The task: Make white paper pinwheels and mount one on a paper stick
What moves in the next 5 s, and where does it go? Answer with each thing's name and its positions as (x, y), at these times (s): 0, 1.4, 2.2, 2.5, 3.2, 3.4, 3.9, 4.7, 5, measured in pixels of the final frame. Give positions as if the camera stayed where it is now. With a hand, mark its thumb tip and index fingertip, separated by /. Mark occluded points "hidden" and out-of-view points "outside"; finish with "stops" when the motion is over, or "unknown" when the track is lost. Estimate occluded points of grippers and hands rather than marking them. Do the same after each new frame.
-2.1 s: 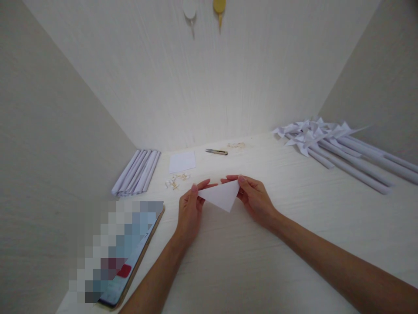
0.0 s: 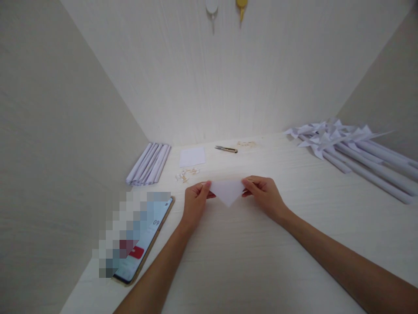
white paper square: (228, 191) (235, 221) (234, 214) (228, 207) (239, 215) (237, 213) (227, 205) (235, 192) (248, 203)
left hand: (213, 181)/(217, 190) (229, 209)/(223, 221) (223, 203)/(220, 209) (217, 190)/(216, 193) (228, 189)/(228, 204) (222, 183)/(228, 202) (212, 180)/(214, 196) (221, 187)/(220, 191) (237, 203)/(236, 206)
right hand: (240, 181)/(239, 189) (236, 208)/(246, 216) (237, 203)/(243, 209) (235, 202)/(242, 207) (235, 200)/(241, 207) (234, 200)/(239, 206) (235, 198)/(242, 204) (245, 175)/(249, 182) (241, 181)/(249, 191)

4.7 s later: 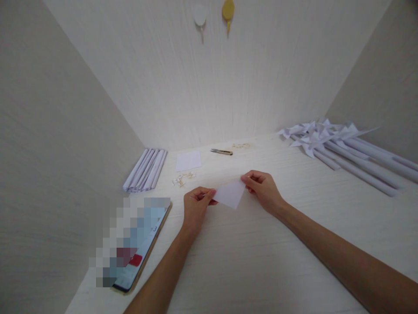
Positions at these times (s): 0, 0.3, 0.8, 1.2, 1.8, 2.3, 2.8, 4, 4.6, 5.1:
white paper square: (231, 194) (244, 203) (239, 216) (239, 214) (228, 173) (209, 182) (202, 181) (209, 190) (210, 184) (221, 189)
metal thread snips: (222, 152) (222, 152) (222, 152) (222, 152) (222, 152) (222, 152) (219, 150) (252, 179) (248, 192) (247, 185)
left hand: (217, 190)/(216, 193) (233, 204)/(232, 207) (235, 205)/(233, 212) (235, 203)/(228, 214) (218, 186)/(216, 184) (210, 184)/(211, 189) (207, 184)/(203, 199) (211, 190)/(209, 186) (211, 187)/(212, 185) (228, 195)/(225, 196)
right hand: (240, 176)/(244, 183) (236, 182)/(244, 192) (232, 191)/(241, 199) (236, 184)/(244, 194) (245, 173)/(246, 175) (234, 187)/(244, 201) (225, 154)/(224, 154) (248, 192)/(245, 181) (249, 206)/(234, 202) (234, 193)/(238, 196)

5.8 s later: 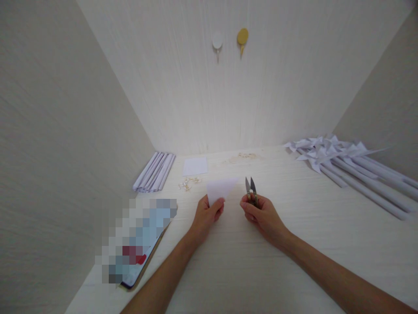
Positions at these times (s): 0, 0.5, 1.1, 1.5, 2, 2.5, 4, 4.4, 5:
metal thread snips: (252, 194) (237, 202) (234, 207) stops
left hand: (225, 198)/(220, 207) (219, 194)/(217, 202) (219, 194)/(221, 193) (220, 194)/(223, 194) (220, 194)/(223, 195) (220, 194)/(223, 195) (215, 192)/(214, 193) stops
right hand: (238, 202)/(244, 205) (236, 200)/(230, 205) (232, 207)/(228, 213) (232, 207)/(230, 215) stops

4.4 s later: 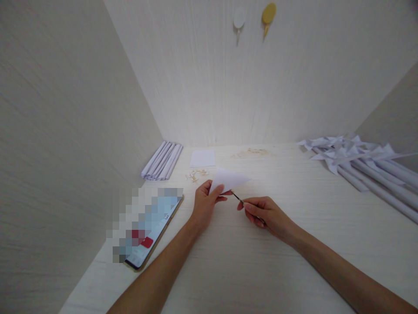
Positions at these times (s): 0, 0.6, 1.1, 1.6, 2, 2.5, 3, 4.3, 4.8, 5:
white paper square: (227, 180) (226, 180) (226, 180) (225, 179) (226, 180) (225, 179) (242, 197) (242, 200) (240, 188) (241, 188)
metal thread snips: (244, 203) (244, 203) (245, 203) (245, 204) (245, 205) (250, 192) (277, 189) (280, 189) stops
left hand: (225, 185)/(223, 185) (225, 185)/(223, 185) (225, 185)/(223, 186) (224, 184)/(223, 185) (225, 185)/(225, 186) (225, 184)/(225, 184) (246, 204)/(248, 199) (237, 200)/(235, 192) (235, 193)/(230, 192) (241, 199)/(236, 209)
right hand: (241, 204)/(239, 212) (242, 204)/(238, 211) (242, 204)/(238, 211) (243, 203)/(238, 209) (240, 205)/(237, 212) (249, 194)/(244, 195) (258, 189)/(262, 195) (258, 191)/(265, 199) (261, 188)/(268, 199) (262, 187)/(267, 198)

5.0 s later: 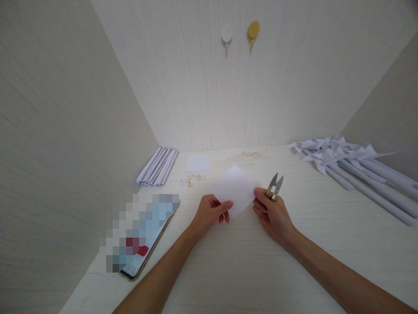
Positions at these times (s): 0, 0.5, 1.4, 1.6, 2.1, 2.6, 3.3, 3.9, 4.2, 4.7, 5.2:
white paper square: (234, 191) (222, 160) (225, 173) (224, 173) (224, 173) (224, 173) (225, 172) (223, 174) (224, 175) (229, 178) (229, 179)
metal thread snips: (273, 190) (250, 195) (244, 205) stops
left hand: (235, 202)/(230, 212) (228, 176)/(224, 180) (232, 186)/(230, 189) (230, 186)/(228, 190) (230, 186)/(228, 190) (230, 186)/(228, 190) (231, 187)/(229, 190) (232, 188)/(234, 191) (233, 188)/(237, 196) (238, 192)/(240, 205) (238, 192)/(239, 203)
right hand: (253, 189)/(259, 200) (249, 192)/(238, 193) (243, 199)/(239, 209) (241, 201)/(238, 211) (240, 203)/(237, 213) (239, 203)/(237, 213) stops

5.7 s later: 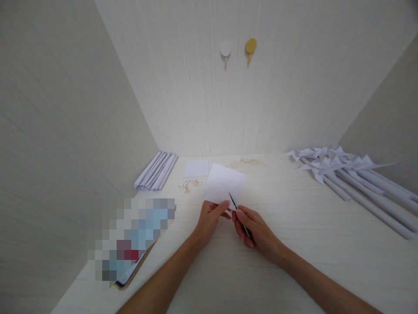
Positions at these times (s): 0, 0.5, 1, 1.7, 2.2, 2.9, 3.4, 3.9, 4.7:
white paper square: (224, 186) (224, 187) (225, 187) (210, 172) (213, 181) (214, 182) stops
left hand: (233, 201)/(233, 209) (232, 203)/(232, 208) (231, 202)/(229, 201) (217, 191)/(214, 197) (220, 191)/(226, 208) (222, 192)/(228, 209) (223, 192)/(228, 211) (224, 192)/(227, 211) (225, 195)/(229, 212)

